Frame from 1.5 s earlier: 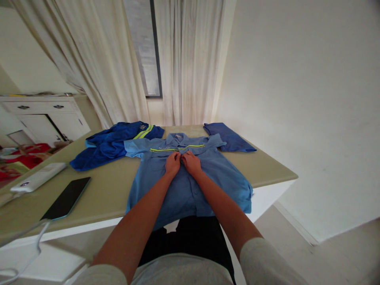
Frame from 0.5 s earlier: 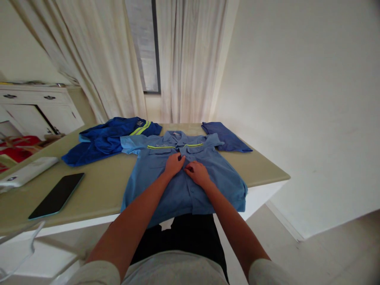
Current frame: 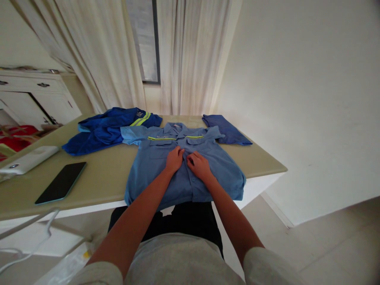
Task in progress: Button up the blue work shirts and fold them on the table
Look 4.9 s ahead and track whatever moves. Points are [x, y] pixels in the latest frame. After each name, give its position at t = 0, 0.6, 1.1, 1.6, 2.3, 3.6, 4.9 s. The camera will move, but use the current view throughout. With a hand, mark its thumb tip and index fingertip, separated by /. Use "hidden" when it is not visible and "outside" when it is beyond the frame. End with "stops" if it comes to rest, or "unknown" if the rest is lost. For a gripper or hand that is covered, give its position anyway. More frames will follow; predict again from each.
light blue work shirt with a yellow chest stripe: [185, 163] [184, 163] [184, 163] [185, 163] [184, 163] [184, 157] [184, 155]
left hand: [183, 150]/[182, 154] [183, 149]/[180, 155] [183, 149]/[180, 154] [184, 148]/[182, 155] [184, 159]/[183, 155] [188, 156]/[189, 152] [189, 154]/[188, 145]
right hand: [188, 160]/[186, 160] [187, 159]/[186, 160] [187, 159]/[186, 160] [189, 157]/[187, 158] [189, 159]/[191, 150] [188, 165]/[189, 165] [189, 162]/[188, 163]

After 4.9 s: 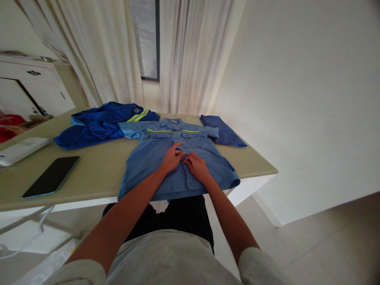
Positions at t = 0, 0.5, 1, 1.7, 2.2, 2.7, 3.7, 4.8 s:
left hand: [185, 153]/[185, 144] [186, 153]/[187, 146] [186, 153]/[187, 146] [184, 156]/[189, 149] [181, 154]/[182, 144] [185, 168]/[184, 159] [174, 135]/[172, 130] [137, 120]/[135, 120]
right hand: [185, 161]/[184, 162] [185, 160]/[185, 161] [185, 160]/[187, 161] [186, 161]/[187, 163] [194, 154]/[194, 155] [217, 170]/[221, 167] [177, 135]/[180, 130] [215, 133]/[216, 134]

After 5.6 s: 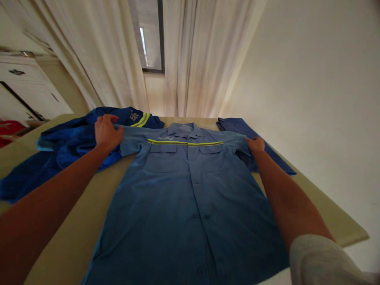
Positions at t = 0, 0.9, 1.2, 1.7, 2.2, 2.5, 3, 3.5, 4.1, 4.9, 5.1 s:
light blue work shirt with a yellow chest stripe: [192, 179] [199, 194] [197, 194] [196, 188] [196, 187] [195, 188] stops
left hand: [123, 128]/[116, 122] [110, 277]/[110, 218] [158, 230]/[154, 217] [188, 161]/[190, 163] [190, 168]/[191, 166] [190, 166]/[191, 166] [189, 166]/[192, 167] [189, 166]/[192, 162] [190, 164]/[191, 159] stops
right hand: [246, 138]/[250, 137] [276, 214]/[281, 208] [208, 188]/[216, 183] [197, 166]/[196, 167] [194, 166]/[193, 166] [195, 168]/[193, 167] [194, 166]/[193, 167] [194, 168]/[192, 167] stops

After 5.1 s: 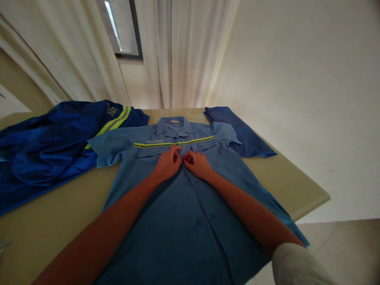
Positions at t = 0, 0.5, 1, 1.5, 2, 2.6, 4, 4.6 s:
left hand: [179, 158]/[182, 150] [180, 162]/[184, 154] [180, 163]/[180, 165] [179, 162]/[181, 164] [181, 164]/[181, 164] [182, 162]/[181, 164] stops

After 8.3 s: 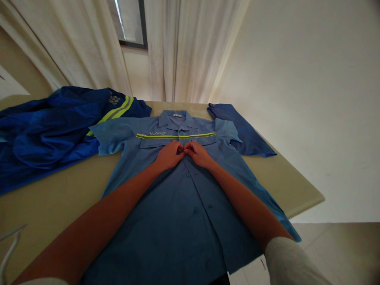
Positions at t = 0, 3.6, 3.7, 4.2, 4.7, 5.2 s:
light blue work shirt with a yellow chest stripe: [188, 174] [188, 174] [187, 172] [188, 167] stops
right hand: [185, 150]/[184, 150] [183, 148]/[181, 139] [183, 147]/[180, 138] [187, 137]/[186, 134] [195, 164]/[194, 163] [197, 161]/[193, 163]

